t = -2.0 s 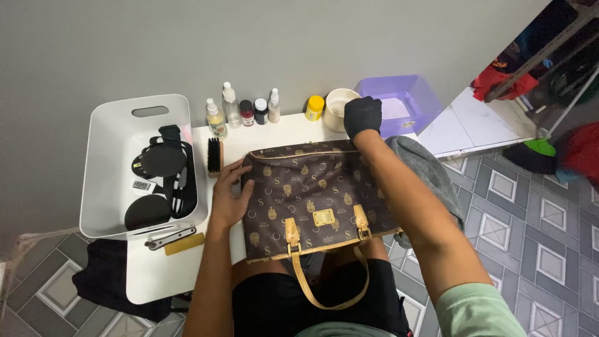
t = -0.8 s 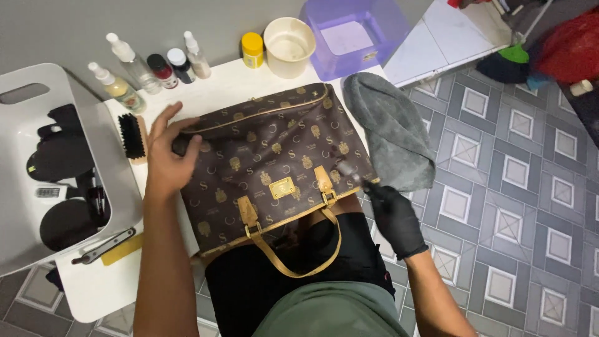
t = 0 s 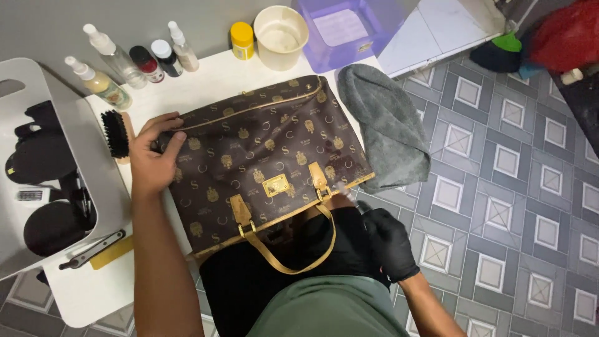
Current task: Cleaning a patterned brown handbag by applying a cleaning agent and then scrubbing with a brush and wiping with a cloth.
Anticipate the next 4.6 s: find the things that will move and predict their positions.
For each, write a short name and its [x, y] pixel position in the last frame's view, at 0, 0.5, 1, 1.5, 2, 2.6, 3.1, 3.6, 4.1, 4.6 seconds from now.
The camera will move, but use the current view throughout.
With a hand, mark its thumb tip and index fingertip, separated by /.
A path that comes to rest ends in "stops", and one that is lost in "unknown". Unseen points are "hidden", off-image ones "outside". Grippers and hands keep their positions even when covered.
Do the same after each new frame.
small toothbrush-style scrubbing brush: [354, 200] [374, 182] [367, 190] [344, 185] [362, 166] [365, 163] [341, 172] [344, 175] [357, 177] [342, 193]
left hand: [184, 132]/[182, 123] [174, 130]/[175, 122] stops
right hand: [366, 223]/[360, 218] [383, 205]/[379, 197] [373, 213]/[368, 205] [362, 210]/[352, 190] [372, 189]/[369, 174] [372, 184]/[370, 171] [359, 196]/[351, 190] [357, 196]/[350, 189] [368, 199]/[364, 193] [359, 216]/[351, 208]

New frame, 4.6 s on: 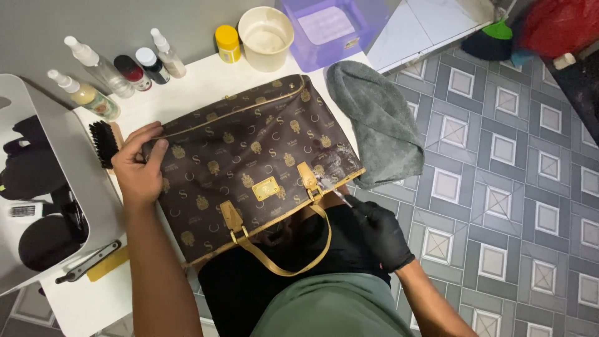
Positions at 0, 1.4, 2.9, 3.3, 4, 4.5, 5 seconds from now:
small toothbrush-style scrubbing brush: [336, 192] [315, 81] [326, 164] [320, 167] [319, 158] [342, 137] [330, 140]
right hand: [354, 214]/[346, 206] [326, 86]/[325, 81] [345, 180]/[340, 167] [342, 183]/[335, 177] [336, 177]/[332, 173] [348, 158]/[353, 150] [343, 163]/[342, 154]

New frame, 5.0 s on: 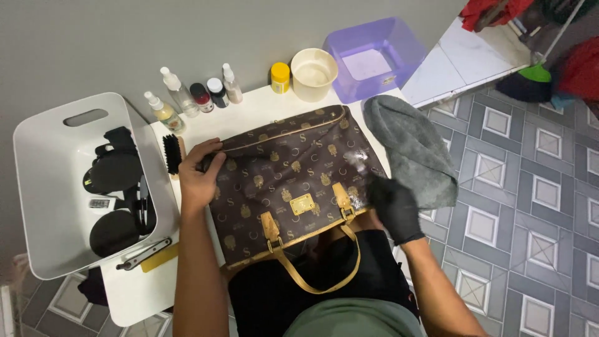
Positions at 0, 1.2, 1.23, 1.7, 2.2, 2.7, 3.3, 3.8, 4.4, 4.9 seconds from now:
small toothbrush-style scrubbing brush: [362, 167] [379, 188] [369, 187] [357, 195] [358, 179] [371, 161] [346, 176] [340, 180] [372, 158] [386, 184]
right hand: [374, 188]/[372, 181] [391, 206]/[386, 200] [384, 209]/[379, 203] [371, 213]/[366, 208] [372, 198]/[370, 189] [381, 186]/[380, 176] [359, 192]/[355, 188] [357, 199]/[356, 190] [375, 176]/[377, 164] [412, 196]/[404, 192]

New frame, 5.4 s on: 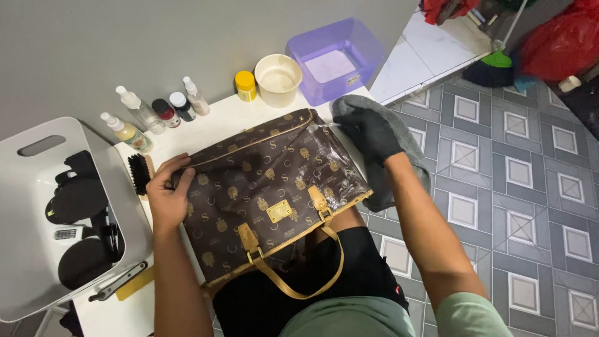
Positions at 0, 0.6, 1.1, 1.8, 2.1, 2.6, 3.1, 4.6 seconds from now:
small toothbrush-style scrubbing brush: [328, 124] [336, 123] [336, 121] [349, 141] [343, 133] [360, 149] [361, 181] [335, 201]
right hand: [339, 128]/[335, 121] [343, 127]/[343, 124] [350, 120]/[341, 113] [360, 137]/[360, 132] [359, 132]/[355, 128] [370, 148]/[373, 144] [391, 180]/[378, 177] [351, 224]/[345, 209]

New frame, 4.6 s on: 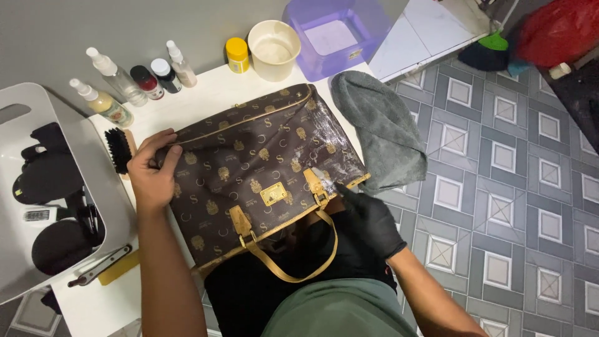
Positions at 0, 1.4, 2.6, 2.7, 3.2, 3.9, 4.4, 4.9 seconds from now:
small toothbrush-style scrubbing brush: [329, 182] [337, 188] [326, 186] [338, 176] [353, 190] [360, 204] [353, 205] [364, 189]
right hand: [346, 206]/[339, 190] [350, 206]/[346, 204] [343, 208]/[335, 193] [350, 192]/[345, 182] [360, 211]/[357, 199] [363, 217]/[360, 209] [360, 220]/[356, 211] [372, 215]/[368, 200]

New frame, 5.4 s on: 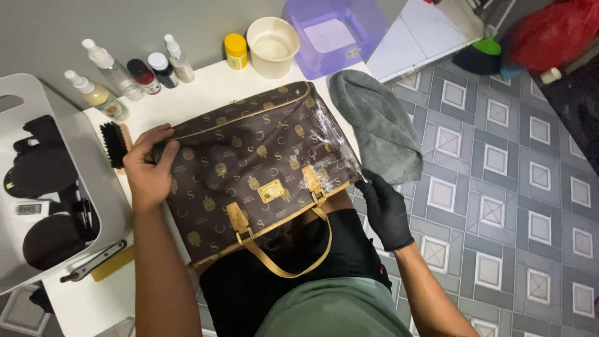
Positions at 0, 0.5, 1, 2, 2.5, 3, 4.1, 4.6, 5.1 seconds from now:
small toothbrush-style scrubbing brush: [357, 170] [292, 47] [283, 35] [316, 157] [337, 128] [316, 141] [325, 166] [350, 153] [308, 152]
right hand: [365, 184]/[362, 171] [304, 57]/[301, 49] [295, 42]/[294, 41] [334, 176]/[326, 160] [345, 150]/[344, 135] [326, 156]/[322, 151] [344, 183]/[338, 173] [357, 185]/[357, 159] [323, 164]/[317, 156]

